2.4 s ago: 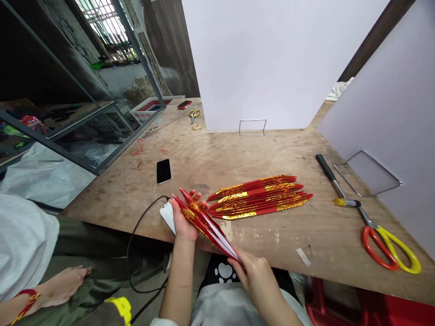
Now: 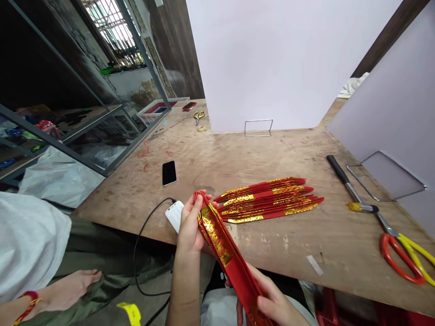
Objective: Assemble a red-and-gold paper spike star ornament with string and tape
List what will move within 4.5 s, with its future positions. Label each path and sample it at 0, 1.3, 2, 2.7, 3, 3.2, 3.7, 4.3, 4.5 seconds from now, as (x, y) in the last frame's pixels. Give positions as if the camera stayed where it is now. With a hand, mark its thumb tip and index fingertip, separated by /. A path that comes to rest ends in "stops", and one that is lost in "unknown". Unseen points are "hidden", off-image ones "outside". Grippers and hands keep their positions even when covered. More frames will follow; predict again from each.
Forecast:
bundle of pleated red-and-gold paper strips: (235, 267) (237, 276) (245, 269) (247, 262) (247, 259) (247, 260) (246, 259) (244, 245) (243, 241)
left hand: (203, 195)/(203, 193) (197, 191)/(200, 193) (202, 203)/(215, 199) (239, 228)/(245, 221) (236, 227)/(248, 222) (236, 228)/(250, 225) (240, 226)/(252, 230) (251, 219)/(247, 212) (249, 216)/(246, 213)
right hand: (262, 307)/(232, 259) (262, 291)/(240, 263) (253, 279)/(237, 287) (247, 270)/(241, 245) (250, 272)/(241, 243) (254, 268)/(244, 241) (239, 284)/(238, 242) (241, 273)/(244, 229) (245, 274)/(247, 232)

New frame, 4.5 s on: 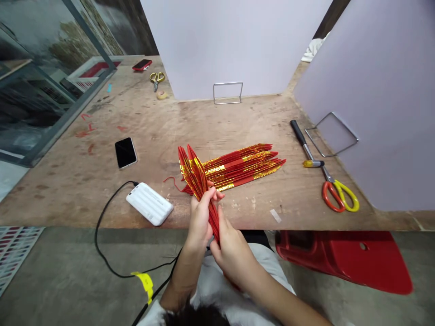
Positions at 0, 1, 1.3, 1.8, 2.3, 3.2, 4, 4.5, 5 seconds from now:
bundle of pleated red-and-gold paper strips: (211, 212) (191, 216) (192, 214) (193, 211) (197, 211) (192, 215) (204, 211) (203, 217) (212, 217)
pleated red-and-gold paper strip: (232, 156) (226, 160) (227, 159) (231, 129) (248, 175) (250, 216) (251, 213) (243, 207) (221, 208)
left hand: (215, 187)/(213, 184) (189, 199)/(187, 192) (186, 197)/(189, 193) (184, 195)/(193, 194) (186, 196)/(201, 192) (179, 206)/(192, 201) (191, 205)/(204, 206) (192, 209)/(201, 208) (209, 208)/(214, 202)
right hand: (216, 241)/(216, 202) (228, 172)/(220, 158) (234, 160)/(226, 155) (236, 132)/(235, 132) (250, 176)/(243, 165) (254, 216)/(245, 208) (251, 218)/(244, 208) (251, 208)/(244, 202) (230, 217)/(223, 208)

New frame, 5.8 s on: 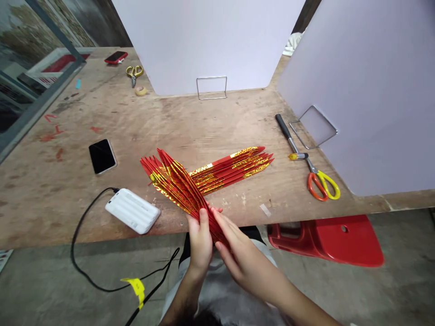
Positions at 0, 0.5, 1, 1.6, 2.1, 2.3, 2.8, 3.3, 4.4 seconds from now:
bundle of pleated red-and-gold paper strips: (205, 217) (207, 222) (203, 229) (195, 224) (169, 224) (171, 225) (175, 223) (178, 222) (181, 216)
left hand: (203, 208)/(204, 205) (194, 211)/(206, 205) (207, 212)/(201, 203) (199, 223)/(199, 216) (167, 214)/(167, 213) (170, 215)/(168, 215) (174, 210)/(173, 209) (180, 209)/(177, 208) (183, 205)/(182, 203)
right hand: (221, 242)/(212, 210) (214, 251)/(221, 205) (210, 254)/(214, 211) (198, 231)/(208, 193) (218, 176)/(209, 160) (224, 168)/(212, 159) (222, 158)/(218, 158) (220, 156)/(216, 159) (226, 173)/(225, 170)

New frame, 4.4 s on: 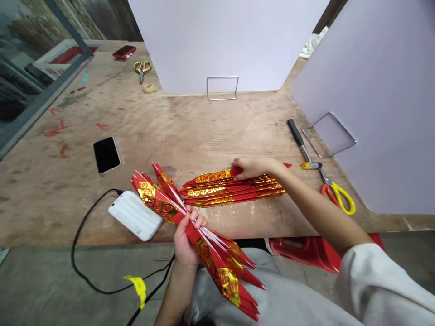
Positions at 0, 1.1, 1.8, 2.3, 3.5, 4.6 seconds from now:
bundle of pleated red-and-gold paper strips: (188, 226) (180, 222) (183, 224) (191, 223) (210, 226) (190, 232)
pleated red-and-gold paper strip: (236, 174) (232, 169) (234, 170) (235, 170) (212, 201) hidden
left hand: (191, 214)/(189, 211) (182, 214)/(180, 210) (185, 213)/(183, 210) (189, 206)/(188, 205) (195, 210)/(205, 205) (187, 217)/(188, 214)
right hand: (235, 180)/(234, 176) (230, 170)/(225, 167) (232, 173)/(227, 170) (236, 169)/(232, 169) (223, 209)/(212, 195) (239, 203)/(231, 172)

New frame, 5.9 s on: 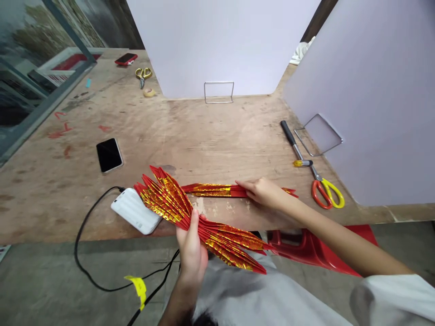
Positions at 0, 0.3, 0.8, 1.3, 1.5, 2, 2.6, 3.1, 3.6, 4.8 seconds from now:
bundle of pleated red-and-gold paper strips: (198, 225) (210, 222) (220, 214) (220, 215) (220, 217) (223, 215) (219, 213) (221, 217) (228, 222) (214, 210)
pleated red-and-gold paper strip: (238, 191) (240, 185) (230, 194) (228, 189) (228, 190) (228, 202) (223, 198) (223, 202) hidden hidden
left hand: (197, 209)/(192, 208) (210, 205)/(202, 202) (217, 196)/(210, 189) (219, 201)/(210, 193) (218, 202)/(212, 199) (222, 201)/(214, 193) (224, 204)/(209, 195) (227, 208)/(213, 199) (232, 206)/(225, 199) (213, 211)/(211, 187)
right hand: (247, 189)/(234, 183) (250, 184)/(235, 178) (236, 194)/(221, 185) (236, 192)/(226, 183) (237, 189)/(228, 181) (232, 202)/(219, 194) (233, 205)/(227, 197) (229, 208)/(228, 214) (237, 216)/(229, 216) (220, 246)/(213, 224)

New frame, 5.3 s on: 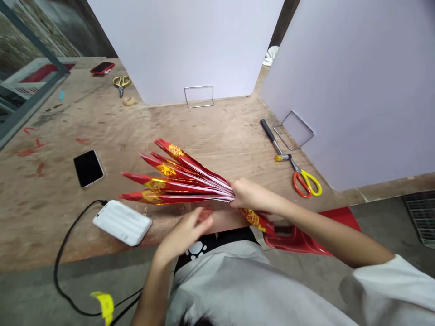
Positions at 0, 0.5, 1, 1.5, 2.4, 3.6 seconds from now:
left hand: (211, 221)/(217, 212) (221, 203)/(219, 179) (220, 205)/(217, 185) (217, 209)/(211, 187) (208, 210)/(198, 190) (201, 209)/(194, 196)
right hand: (232, 203)/(226, 197) (236, 193)/(228, 187) (234, 201)/(233, 179) (236, 203)/(236, 181) (238, 201)/(238, 181) (244, 198)/(248, 185)

